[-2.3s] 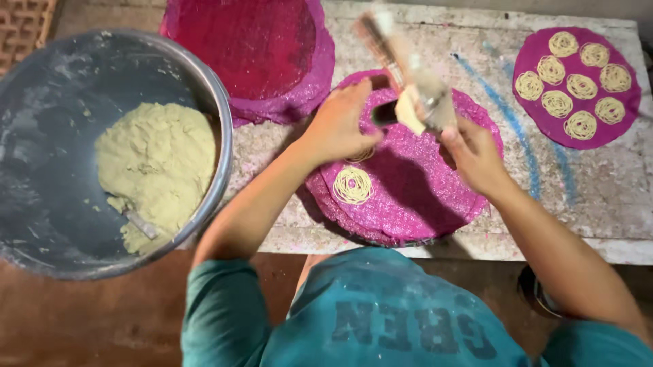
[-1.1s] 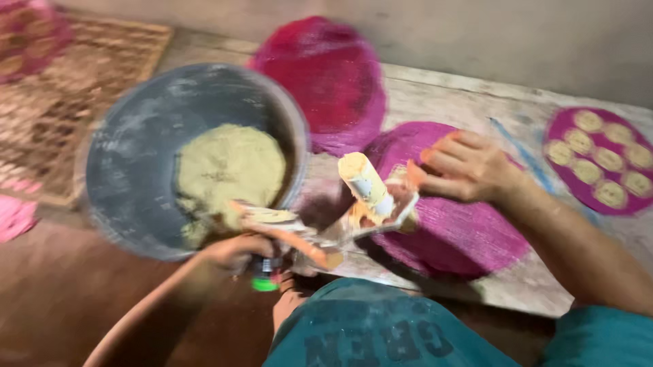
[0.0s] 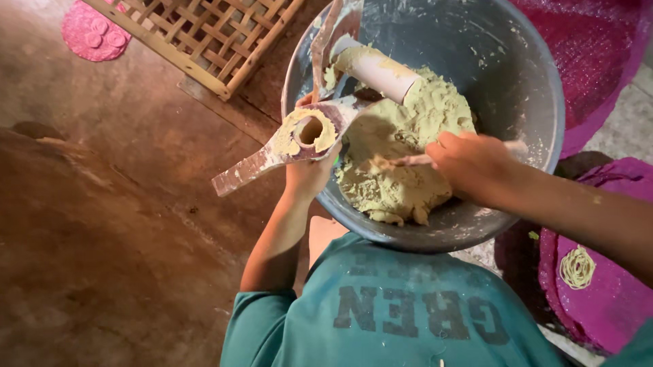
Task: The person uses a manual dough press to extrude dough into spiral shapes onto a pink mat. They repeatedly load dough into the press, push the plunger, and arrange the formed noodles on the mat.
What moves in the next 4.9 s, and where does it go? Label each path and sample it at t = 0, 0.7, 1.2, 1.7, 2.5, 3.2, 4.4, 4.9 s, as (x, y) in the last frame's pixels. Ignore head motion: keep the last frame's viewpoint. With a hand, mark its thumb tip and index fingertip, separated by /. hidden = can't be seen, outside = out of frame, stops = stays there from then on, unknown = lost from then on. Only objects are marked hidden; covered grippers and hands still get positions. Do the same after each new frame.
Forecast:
manual dough press: (314, 117) (337, 111) (405, 147) (390, 136) (394, 102) (362, 125) (594, 320) outside
metal knife: (418, 160) (453, 214) (477, 167) (421, 155) (413, 146) (429, 140) (364, 135) (364, 135)
left hand: (339, 135)/(333, 113) (356, 114)/(347, 80) (410, 178)/(416, 132) (401, 144)/(403, 100) (392, 128)/(406, 70) (376, 147)/(382, 103) (556, 334)/(568, 305) outside/(652, 357)
right hand: (438, 164)/(436, 160) (487, 231)/(468, 222) (466, 188)/(458, 172) (476, 184)/(465, 166) (452, 185)/(444, 150) (515, 172)/(507, 166) outside outside

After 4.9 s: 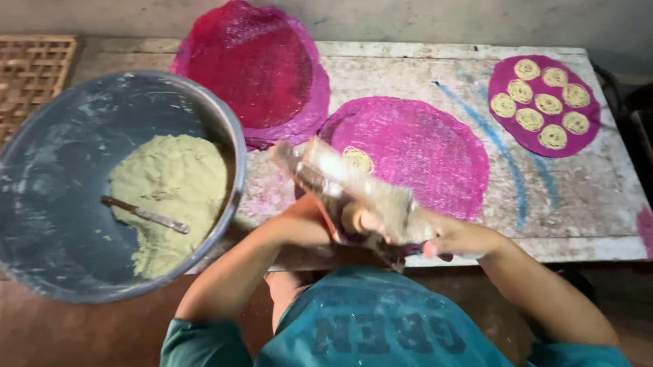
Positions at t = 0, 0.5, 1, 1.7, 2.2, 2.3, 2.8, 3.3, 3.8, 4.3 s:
manual dough press: (357, 204) (483, 179) (411, 148) (371, 122) (357, 114) (358, 117) (356, 115) (378, 124) (402, 111) (406, 118)
large round pink mesh mat: (406, 168) (414, 169) (390, 148) (387, 144) (387, 144) (387, 144) (387, 144) (387, 144) (387, 144) (385, 151)
left hand: (356, 246)/(370, 215) (369, 122)/(366, 113) (331, 155)/(301, 135) (316, 76)/(329, 69) (301, 65)/(313, 65) (300, 69)/(311, 69) (300, 69)/(312, 69) (329, 98)/(351, 109) (341, 131)/(341, 116) (328, 152)/(316, 137)
right hand: (422, 250)/(388, 201) (489, 241)/(479, 216) (449, 176)/(415, 183) (407, 136)/(396, 171) (395, 136)/(395, 167) (394, 137)/(395, 171) (390, 134)/(392, 167) (411, 132)/(407, 159) (426, 129)/(414, 152) (439, 132)/(412, 161)

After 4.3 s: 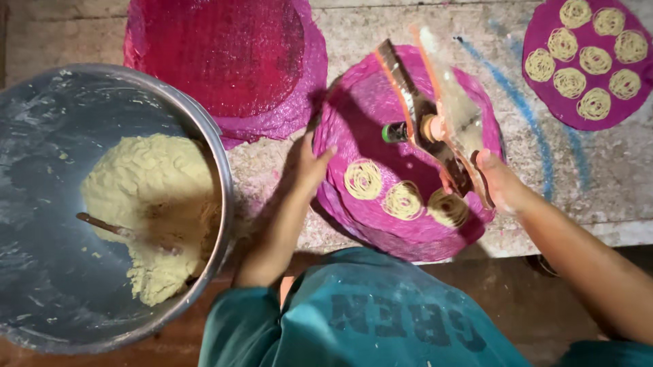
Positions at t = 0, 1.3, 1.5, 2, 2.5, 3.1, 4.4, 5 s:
manual dough press: (439, 122) (369, 125) (380, 103) (388, 112) (401, 101) (393, 88) (388, 74) (416, 75)
left hand: (335, 151)/(318, 130) (288, 73)/(309, 78) (298, 51)/(321, 57) (311, 52)/(336, 53) (343, 107)/(356, 116) (309, 11)/(335, 30) (313, 7)/(330, 25) (310, 93)/(331, 90)
right hand: (486, 153)/(442, 174) (412, 132)/(423, 169) (421, 116)/(432, 147) (429, 123)/(431, 153) (435, 124)/(431, 148) (435, 96)/(439, 135) (424, 87)/(432, 119) (450, 96)/(451, 116)

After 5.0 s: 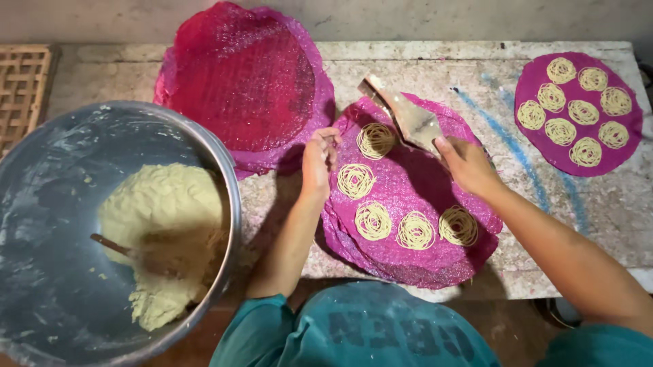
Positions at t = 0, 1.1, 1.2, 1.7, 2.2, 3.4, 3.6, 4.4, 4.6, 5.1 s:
manual dough press: (410, 122) outside outside outside outside outside outside (15, 323) outside (15, 324)
metal knife: (135, 255) (135, 255) (135, 255) hidden hidden (137, 297) (123, 274) (122, 285) (49, 311) (126, 271)
left hand: (316, 136)/(335, 134) (253, 328)/(261, 294) (213, 344)/(223, 310) outside outside outside (14, 336)/outside (60, 334)/(24, 300) (9, 350)/outside (32, 331)/(0, 300)
right hand: (441, 140)/(444, 159) outside outside outside (117, 264)/(121, 260) (99, 332)/(99, 322) (71, 305)/(88, 292) outside outside outside

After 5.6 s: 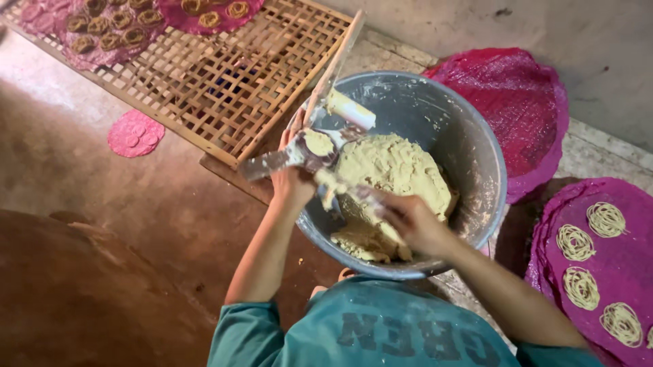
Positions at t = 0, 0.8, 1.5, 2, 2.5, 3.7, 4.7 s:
manual dough press: (318, 138) (489, 223) (637, 327) outside (622, 254) (649, 242) outside
metal knife: (359, 194) (341, 196) (326, 197) stops
left hand: (327, 154)/(304, 108) (445, 248)/(457, 237) (626, 365)/(646, 337) (643, 194)/outside (585, 172)/(598, 180) (609, 162)/(626, 171) (642, 253)/(650, 247)
right hand: (374, 206)/(363, 179) (606, 208)/(522, 153) outside outside outside/(627, 324) outside outside

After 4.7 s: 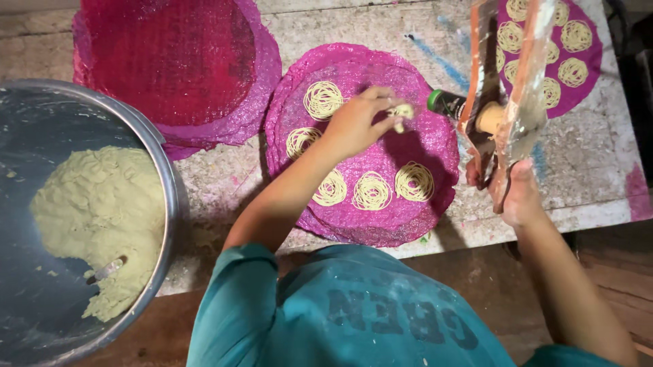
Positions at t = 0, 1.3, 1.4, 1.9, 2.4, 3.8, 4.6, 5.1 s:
manual dough press: (500, 112) (371, 127) (372, 116) (380, 117) (385, 105) (423, 118) (433, 103) (459, 88)
left hand: (396, 121)/(400, 108) (293, 82)/(308, 92) (295, 67)/(312, 78) (306, 68)/(322, 78) (344, 107)/(361, 120) (361, 54)/(365, 72) (373, 47)/(394, 55) (399, 107)/(406, 107)
right hand: (530, 169)/(476, 156) (413, 134)/(431, 166) (415, 125)/(430, 152) (422, 129)/(435, 156) (424, 127)/(425, 139) (459, 126)/(469, 161) (470, 121)/(470, 138) (486, 117)/(483, 137)

